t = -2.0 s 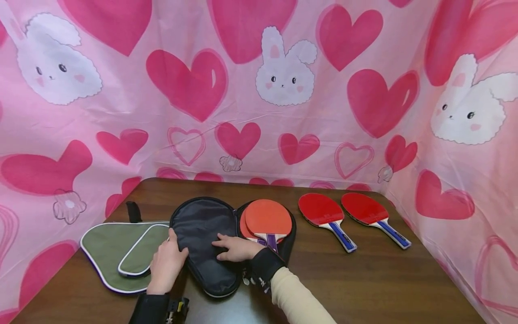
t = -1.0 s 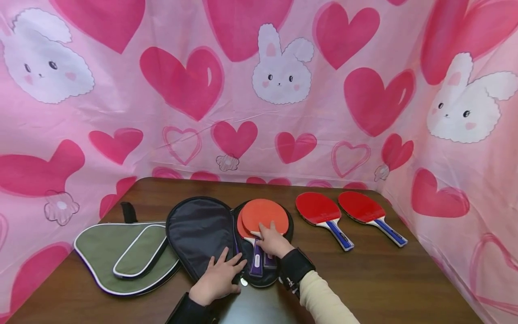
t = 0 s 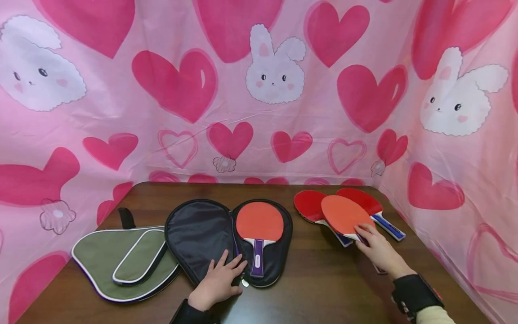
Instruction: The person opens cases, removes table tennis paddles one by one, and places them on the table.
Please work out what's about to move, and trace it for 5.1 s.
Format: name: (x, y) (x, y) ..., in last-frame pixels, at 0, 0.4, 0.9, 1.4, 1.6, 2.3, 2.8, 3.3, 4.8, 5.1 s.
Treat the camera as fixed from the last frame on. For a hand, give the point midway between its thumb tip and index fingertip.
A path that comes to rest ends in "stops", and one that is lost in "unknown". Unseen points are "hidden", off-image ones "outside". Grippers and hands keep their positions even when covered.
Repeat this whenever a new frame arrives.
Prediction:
orange paddle with purple handle: (353, 222) (388, 251) (391, 257) stops
orange paddle with purple handle: (260, 230) (260, 230) (260, 230) (260, 230) (260, 230) (259, 228) (259, 229) (266, 225) (331, 258) (331, 257)
right hand: (353, 239) (392, 268) (399, 276) (392, 262) (364, 242) (248, 231) (246, 239) (254, 235) (330, 276) (329, 275)

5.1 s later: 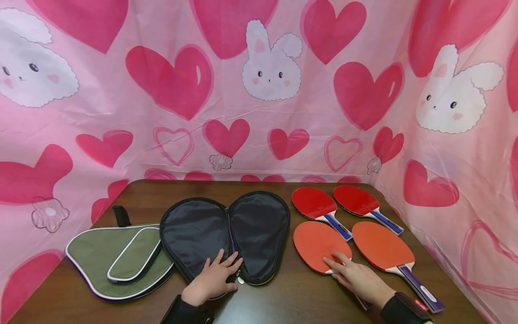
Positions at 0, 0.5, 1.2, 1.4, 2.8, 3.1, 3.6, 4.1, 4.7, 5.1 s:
purple paddle case with black lining: (225, 238) (225, 239) (232, 237) (236, 236) (244, 240) (244, 240) (242, 241) (244, 239) (243, 241) (247, 246)
left hand: (237, 277) (203, 256) (192, 247) (208, 243) (253, 267) (247, 276) (239, 280) (219, 271) (207, 257) (209, 250)
right hand: (325, 273) (313, 261) (271, 272) (268, 276) (248, 293) (260, 238) (259, 244) (256, 257) (241, 277) (230, 297)

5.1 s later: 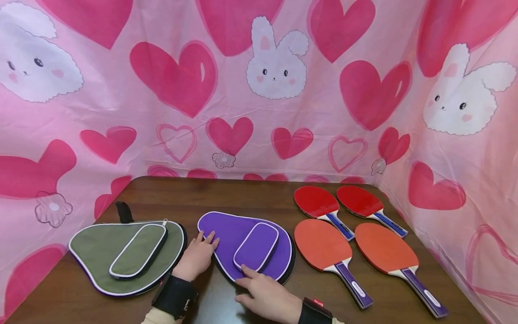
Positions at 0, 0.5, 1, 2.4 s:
purple paddle case with black lining: (249, 246) (250, 245) (237, 223) hidden
left hand: (211, 248) (260, 290) (243, 254) unknown
right hand: (231, 296) (262, 298) (243, 265) unknown

